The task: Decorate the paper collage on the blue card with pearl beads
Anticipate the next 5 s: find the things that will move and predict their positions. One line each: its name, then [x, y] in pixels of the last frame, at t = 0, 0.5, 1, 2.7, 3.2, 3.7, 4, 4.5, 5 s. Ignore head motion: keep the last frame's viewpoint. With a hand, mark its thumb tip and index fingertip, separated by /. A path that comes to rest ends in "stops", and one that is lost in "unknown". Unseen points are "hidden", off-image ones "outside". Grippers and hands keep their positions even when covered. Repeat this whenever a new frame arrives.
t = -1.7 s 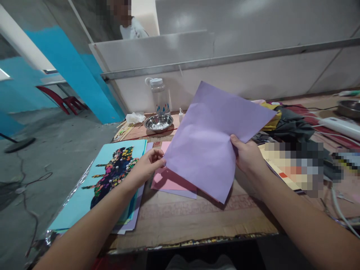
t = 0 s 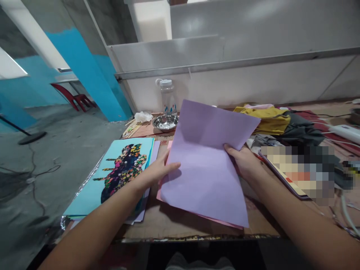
large purple paper sheet: [207, 160] [204, 136] [221, 128] [118, 187] [126, 147] stops
large pink paper sheet: [214, 221] [199, 190] [211, 164] [104, 227] [122, 221] stops
small pink and purple paper sheets: [165, 161] [165, 161] [165, 161] [165, 161] [165, 161] [187, 153] [185, 154] [138, 145] [120, 178]
blue card with floral collage: [119, 173] [119, 173] [125, 174] hidden [169, 140] [213, 201] [213, 199] [214, 200] [202, 179]
left hand: [181, 162]/[181, 148] [174, 157]/[180, 154] [136, 136]/[137, 134] unknown

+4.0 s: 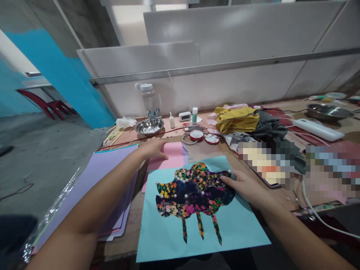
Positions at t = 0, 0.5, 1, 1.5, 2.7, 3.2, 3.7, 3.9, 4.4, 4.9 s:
small pink and purple paper sheets: [169, 157] [116, 154] [98, 191] [98, 181] stops
blue card with floral collage: [197, 199] [197, 200] [185, 181] [183, 177] stops
red lid of pearl beads: [196, 135] [196, 135] [196, 135] [196, 135] [195, 133] [196, 133] [178, 128] [169, 131] [168, 132] [172, 131]
left hand: [168, 159]/[168, 145] [116, 135]/[115, 136] [115, 153]/[115, 146] [168, 152]/[169, 152] stops
right hand: [217, 176]/[214, 179] [218, 176]/[219, 182] [203, 158]/[201, 159] [207, 140]/[206, 140] [197, 138]/[199, 138] [199, 140]/[198, 139] [181, 134]/[181, 132] [169, 136]/[170, 132] [172, 137]/[172, 133] [176, 137]/[175, 132]

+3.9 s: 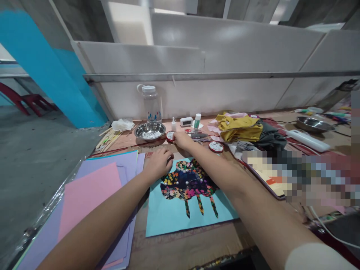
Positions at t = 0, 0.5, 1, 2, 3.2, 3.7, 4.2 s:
right hand: [171, 142]/[172, 138] [174, 143]/[174, 139] [179, 143]/[177, 139] [172, 141]/[171, 133] [207, 160]/[199, 150] [211, 154]/[206, 151] [201, 169]/[199, 152]

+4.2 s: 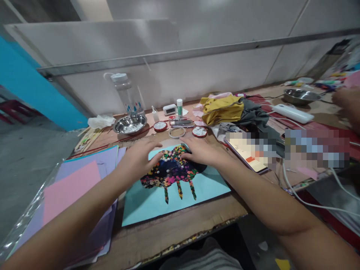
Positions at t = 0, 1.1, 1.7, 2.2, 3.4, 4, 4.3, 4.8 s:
left hand: [161, 155]/[161, 146] [165, 162]/[170, 154] [165, 161]/[171, 159] [166, 162]/[167, 161] [165, 161]/[167, 159] [162, 159]/[166, 157] [164, 161]/[167, 158] [166, 160]/[167, 159]
right hand: [182, 156]/[180, 140] [177, 155]/[172, 154] [176, 158]/[170, 159] [198, 136]/[198, 134] [201, 134]/[197, 135] [170, 162]/[166, 159] stops

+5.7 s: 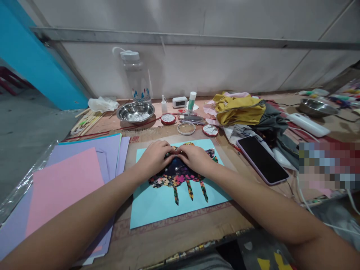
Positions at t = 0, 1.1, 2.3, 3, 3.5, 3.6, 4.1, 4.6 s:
red lid of pearl beads: [210, 130] [210, 130] [211, 130] [199, 138] [201, 145] stops
left hand: [174, 156]/[175, 154] [175, 156]/[180, 154] [173, 156]/[179, 145] [172, 156]/[179, 147] stops
right hand: [178, 155]/[176, 154] [186, 156]/[180, 158] [214, 131]/[214, 128] [203, 144]/[203, 144] [205, 142]/[206, 145] [204, 144]/[205, 145] [205, 137]/[201, 137] [200, 140]/[199, 139]

